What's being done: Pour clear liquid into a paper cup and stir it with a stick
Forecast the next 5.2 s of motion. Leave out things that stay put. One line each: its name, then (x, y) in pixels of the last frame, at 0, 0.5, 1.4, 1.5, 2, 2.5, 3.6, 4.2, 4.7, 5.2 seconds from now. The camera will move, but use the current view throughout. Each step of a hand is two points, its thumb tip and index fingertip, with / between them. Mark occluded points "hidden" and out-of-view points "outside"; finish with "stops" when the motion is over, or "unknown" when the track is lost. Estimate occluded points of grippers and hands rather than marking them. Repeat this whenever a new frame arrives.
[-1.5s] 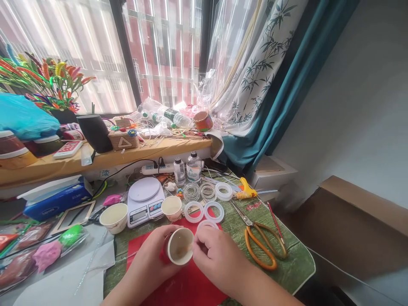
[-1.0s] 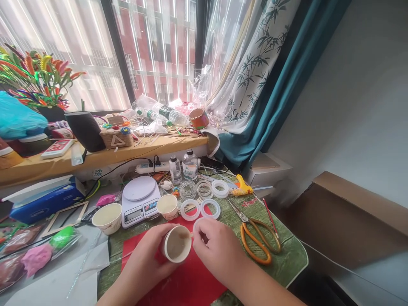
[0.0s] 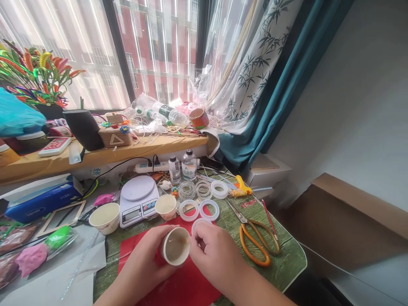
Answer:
wooden stirring stick: (184, 238) (181, 241) (182, 246) (185, 240) (181, 249) (185, 239) (185, 248) (186, 247) (185, 240) (184, 250)

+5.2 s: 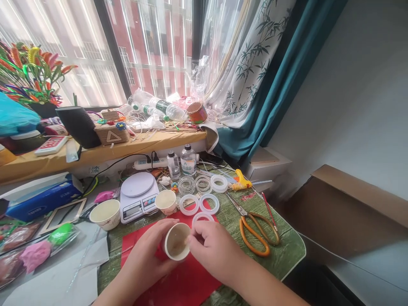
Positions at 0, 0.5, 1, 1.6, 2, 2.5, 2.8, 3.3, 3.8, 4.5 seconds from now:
wooden stirring stick: (184, 243) (185, 232) (184, 239) (183, 243) (182, 244) (183, 232) (180, 241) (182, 234) (184, 234) (178, 238)

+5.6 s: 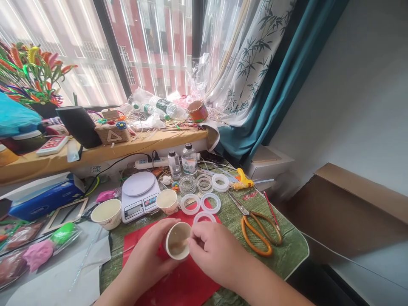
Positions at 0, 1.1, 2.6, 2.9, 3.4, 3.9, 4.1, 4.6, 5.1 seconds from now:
wooden stirring stick: (182, 244) (185, 239) (187, 232) (186, 244) (186, 232) (187, 239) (188, 242) (183, 237) (186, 232)

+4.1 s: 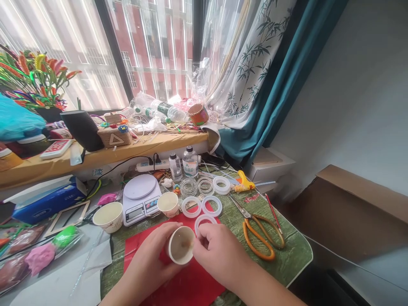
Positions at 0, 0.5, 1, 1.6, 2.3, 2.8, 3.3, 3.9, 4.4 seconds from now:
wooden stirring stick: (189, 246) (185, 240) (188, 235) (188, 234) (188, 245) (184, 242) (189, 248) (188, 247) (186, 243)
left hand: (182, 252)/(184, 229) (182, 252)/(184, 230) (180, 253)/(185, 230) (180, 252)/(184, 229) (181, 253)/(184, 231) (181, 252)/(184, 230) (182, 252)/(185, 230) (184, 254)/(185, 231) (179, 253)/(176, 224)

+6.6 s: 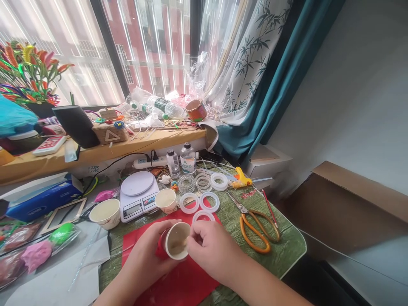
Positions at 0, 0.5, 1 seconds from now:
wooden stirring stick: (182, 243) (183, 233) (185, 232)

